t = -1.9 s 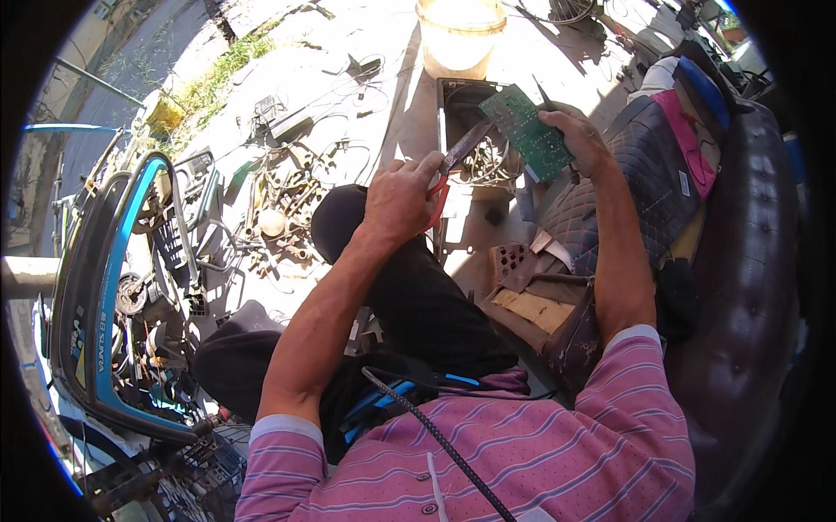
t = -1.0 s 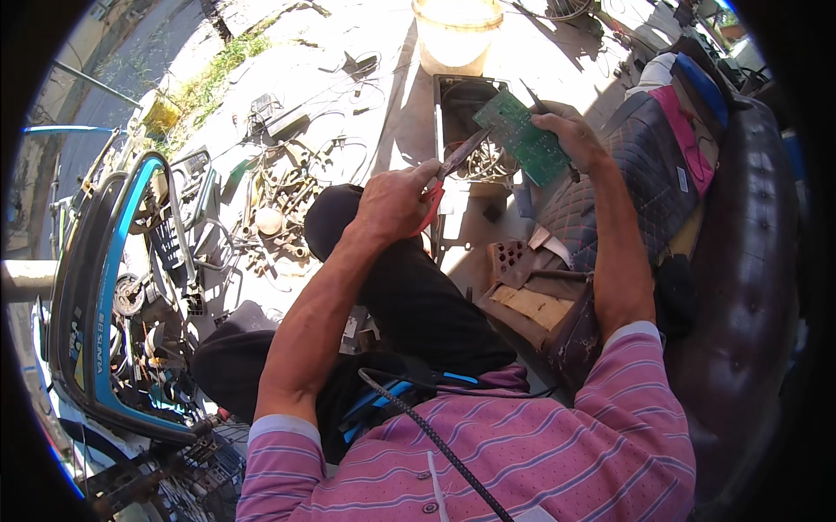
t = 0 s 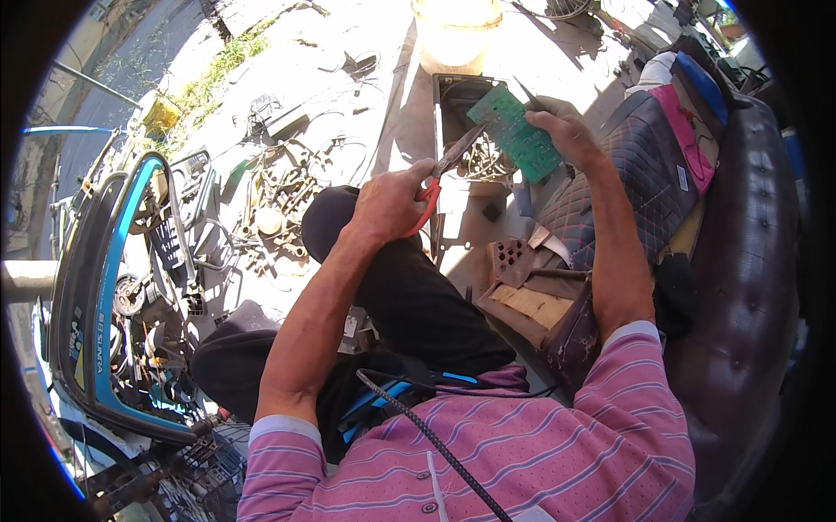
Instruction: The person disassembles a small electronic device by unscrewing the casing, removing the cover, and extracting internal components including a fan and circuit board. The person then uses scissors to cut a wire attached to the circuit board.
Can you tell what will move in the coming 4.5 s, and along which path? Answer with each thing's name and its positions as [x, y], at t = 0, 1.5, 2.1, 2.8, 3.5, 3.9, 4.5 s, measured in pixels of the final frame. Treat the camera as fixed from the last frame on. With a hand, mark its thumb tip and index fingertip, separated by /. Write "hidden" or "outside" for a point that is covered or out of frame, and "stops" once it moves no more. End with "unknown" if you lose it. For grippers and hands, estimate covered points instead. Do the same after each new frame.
green circuit board: [515, 132] [523, 121] [514, 114] [481, 137] [509, 113] [509, 112] [543, 70]
red-handled scissors: [435, 175] [431, 146] [384, 121] [407, 134] [249, 83] hidden hidden
black tweezers: [536, 104] [544, 96] [531, 89] [501, 106] [519, 80] [520, 79] [563, 65]
black wire: hidden [455, 137] [443, 136] [376, 134] [286, 140] [235, 124] [462, 57]
left hand: [428, 188]/[431, 173] [436, 173]/[428, 144] [410, 139]/[391, 111] [428, 152]/[423, 134] [267, 74]/[263, 57] unknown
right hand: [529, 114]/[519, 114] [539, 103]/[530, 110] [527, 95]/[513, 102] [495, 109]/[482, 119] [516, 93]/[480, 99] [524, 90]/[487, 95] [567, 73]/[547, 70]

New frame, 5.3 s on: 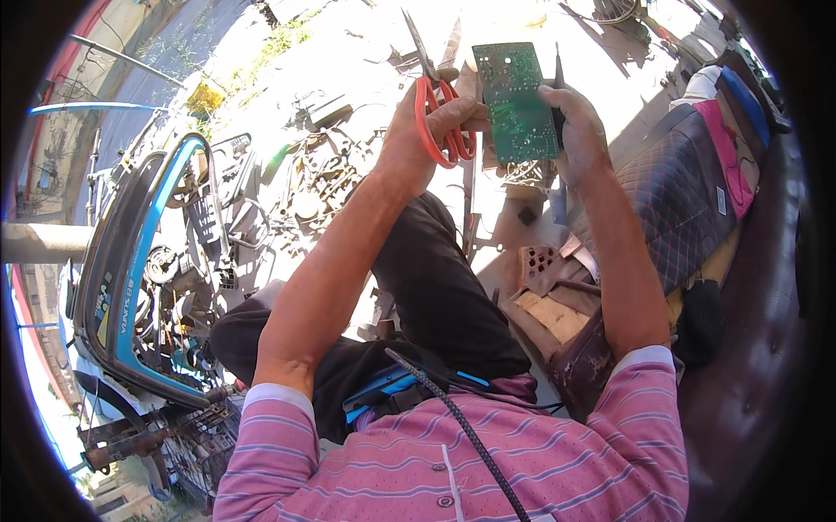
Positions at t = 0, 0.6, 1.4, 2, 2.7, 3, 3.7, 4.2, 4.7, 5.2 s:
green circuit board: [515, 102] [350, 112] [291, 245] [303, 255] [307, 248] [308, 260] [310, 251] [299, 248] [296, 257] [281, 205]
red-handled scissors: [436, 94] [290, 127] [255, 260] [273, 261] [276, 256] [278, 267] [275, 260] [265, 262] [264, 275] [286, 263]
black tweezers: [559, 86] [570, 102] hidden hidden hidden hidden hidden [353, 107] [311, 221] [297, 169]
left hand: [470, 106]/[458, 86] [319, 131]/[315, 103] [273, 260]/[266, 248] [286, 260]/[279, 253] [292, 255]/[288, 246] [290, 268]/[285, 260] [295, 259]/[289, 244] [285, 260]/[278, 245] [283, 269]/[279, 258] [302, 263]/[304, 269]
right hand: [543, 88]/[525, 85] [557, 84]/[524, 92] [522, 228]/[526, 228] [545, 252]/[546, 250] [543, 248]/[544, 250] [540, 256]/[541, 259] [547, 158]/[548, 163] [337, 135]/[345, 131] [299, 243]/[310, 240] [282, 195]/[294, 196]

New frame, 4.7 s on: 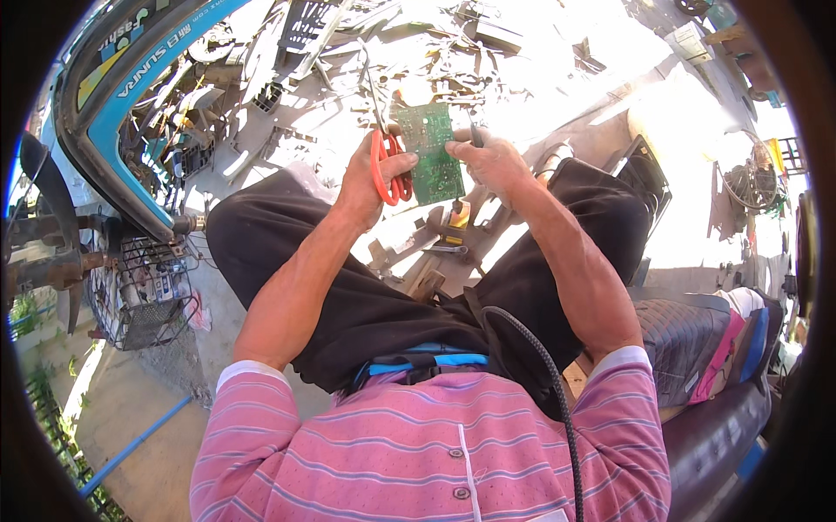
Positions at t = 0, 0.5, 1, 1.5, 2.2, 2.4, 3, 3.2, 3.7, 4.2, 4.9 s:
green circuit board: [428, 153] [461, 90] [500, 69] [532, 68] [529, 78] [508, 56] [461, 100] [452, 99] [443, 89] [456, 98] [459, 90]
red-handled scissors: [385, 144] [385, 139] [398, 233] [402, 220] stops
black tweezers: [475, 134] [513, 80] [556, 71] [598, 68] [571, 105] [562, 61] [506, 69] [491, 73] [536, 66] [528, 75] [517, 88]
black plastic casing half: [499, 204] [499, 204] [499, 204] [499, 204] [438, 142] [407, 72] [429, 102] [430, 107] [443, 74] [451, 80] [462, 69]
left hand: [413, 155]/[403, 135] [399, 150]/[393, 157] [389, 235]/[383, 235] [483, 201]/[472, 191] [423, 154]/[419, 151] [385, 105]/[386, 103] [415, 94]/[407, 91] [420, 99]/[412, 101] [408, 83]/[433, 86] [413, 71]/[419, 76] [420, 91]/[433, 95]
right hand: [448, 143]/[450, 145] [478, 87]/[478, 95] [521, 67]/[516, 75] [557, 67]/[549, 71] [559, 72]/[555, 78] [534, 63]/[524, 60] [464, 96]/[471, 104] [452, 90]/[467, 92] [500, 57]/[493, 67] [494, 76]/[448, 87] [497, 77]/[471, 86]

